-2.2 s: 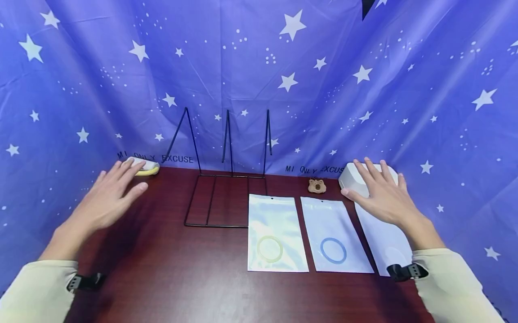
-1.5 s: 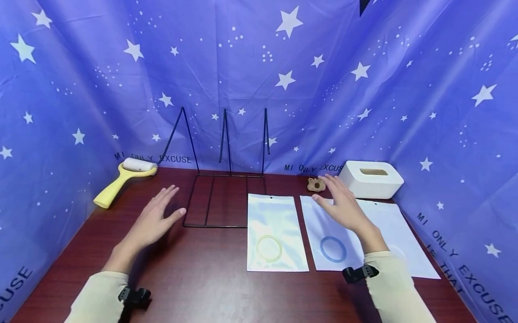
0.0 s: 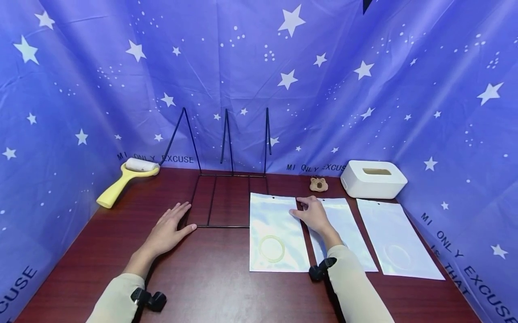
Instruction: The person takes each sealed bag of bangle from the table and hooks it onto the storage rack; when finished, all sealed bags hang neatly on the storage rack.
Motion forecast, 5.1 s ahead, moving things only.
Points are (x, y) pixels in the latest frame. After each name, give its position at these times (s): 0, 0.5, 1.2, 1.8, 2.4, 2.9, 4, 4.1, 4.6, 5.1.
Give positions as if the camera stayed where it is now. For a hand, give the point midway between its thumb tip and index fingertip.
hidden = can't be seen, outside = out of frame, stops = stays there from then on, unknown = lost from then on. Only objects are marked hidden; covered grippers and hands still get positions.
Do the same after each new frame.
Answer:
sealed bag with yellow bangle: (277, 231) (277, 232) (283, 237) (282, 236) (284, 234) (285, 232) (256, 220) (252, 219) (229, 217) (212, 219)
right hand: (299, 205) (297, 207) (297, 209) (296, 206) (301, 204) (302, 199) (290, 194) (286, 193) (265, 189) (250, 192)

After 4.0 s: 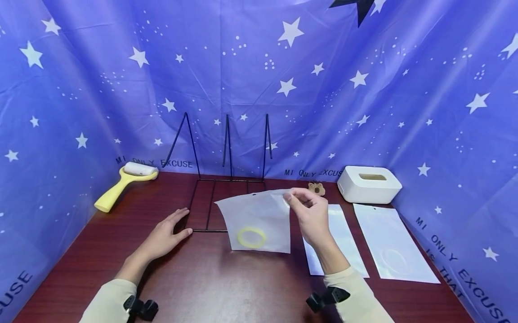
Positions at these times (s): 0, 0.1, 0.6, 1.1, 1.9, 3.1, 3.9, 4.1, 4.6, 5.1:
sealed bag with yellow bangle: (257, 222) (253, 221) (232, 218) (213, 222) (176, 206) (177, 181) (187, 156) (187, 152) (188, 148) (191, 148)
left hand: (193, 221) (194, 221) (199, 227) (182, 221) (142, 206) (148, 180) (161, 155) (162, 151) (165, 146) (162, 144)
right hand: (290, 197) (286, 196) (265, 192) (250, 195) (213, 185) (209, 158) (214, 132) (214, 130) (216, 126) (218, 133)

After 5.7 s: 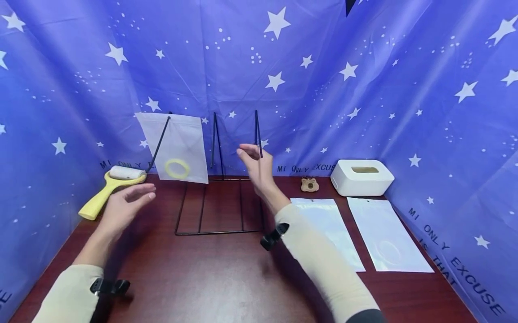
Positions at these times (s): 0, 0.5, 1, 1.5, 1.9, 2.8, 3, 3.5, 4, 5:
sealed bag with blue bangle: (328, 227) (328, 227) (328, 227) (328, 227) (328, 227) (319, 230) (319, 230) (323, 231) (321, 230) (317, 229)
left hand: (155, 190) (174, 207) (177, 214) (182, 221) stops
right hand: (241, 148) (273, 175) (304, 186) (332, 193) (344, 199) (338, 202) (336, 206) (335, 208) (337, 206) (339, 199)

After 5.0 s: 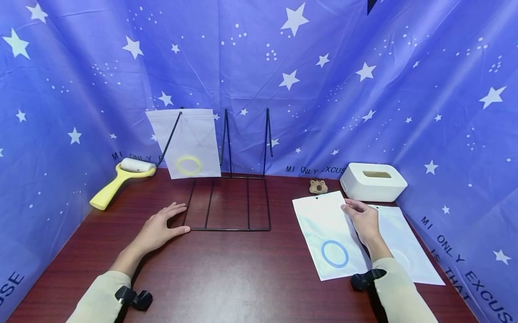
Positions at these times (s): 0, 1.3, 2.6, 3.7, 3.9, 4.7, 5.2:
sealed bag with blue bangle: (329, 234) (307, 208) (259, 212) (225, 199) (224, 196) (226, 177) (226, 164)
left hand: (190, 218) (190, 218) (224, 224) (196, 210) (196, 206) (200, 183) (202, 169)
right hand: (349, 202) (348, 191) (300, 188) (264, 179) (262, 175) (260, 155) (258, 140)

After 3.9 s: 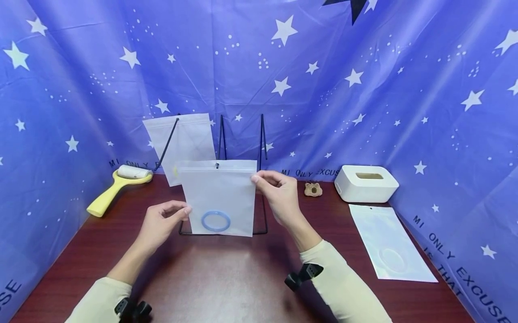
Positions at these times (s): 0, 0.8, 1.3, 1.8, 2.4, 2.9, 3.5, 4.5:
sealed bag with blue bangle: (220, 198) (222, 180) (222, 167) (221, 160) (222, 153) stops
left hand: (192, 209) (196, 187) (198, 173) (200, 165) (200, 159) (200, 159) (194, 175) (187, 219)
right hand: (256, 178) (255, 158) (252, 144) (251, 134) (250, 128) (250, 129) (265, 148) (346, 187)

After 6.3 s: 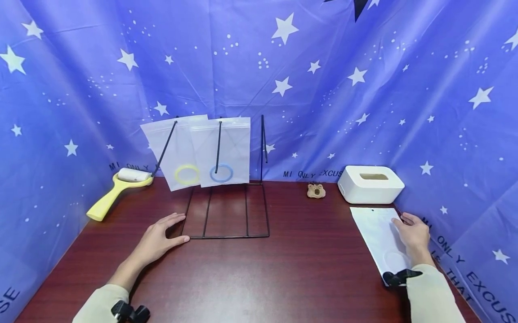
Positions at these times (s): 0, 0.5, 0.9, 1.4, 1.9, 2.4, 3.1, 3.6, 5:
sealed bag with pale white bangle: (386, 244) (384, 243) (381, 246) (372, 244) (358, 240) (330, 233) (308, 216) (306, 217) (269, 200)
right hand: (406, 216) (402, 214) (391, 209) (389, 208) (384, 200) (373, 194) (353, 187) (344, 179) (309, 172)

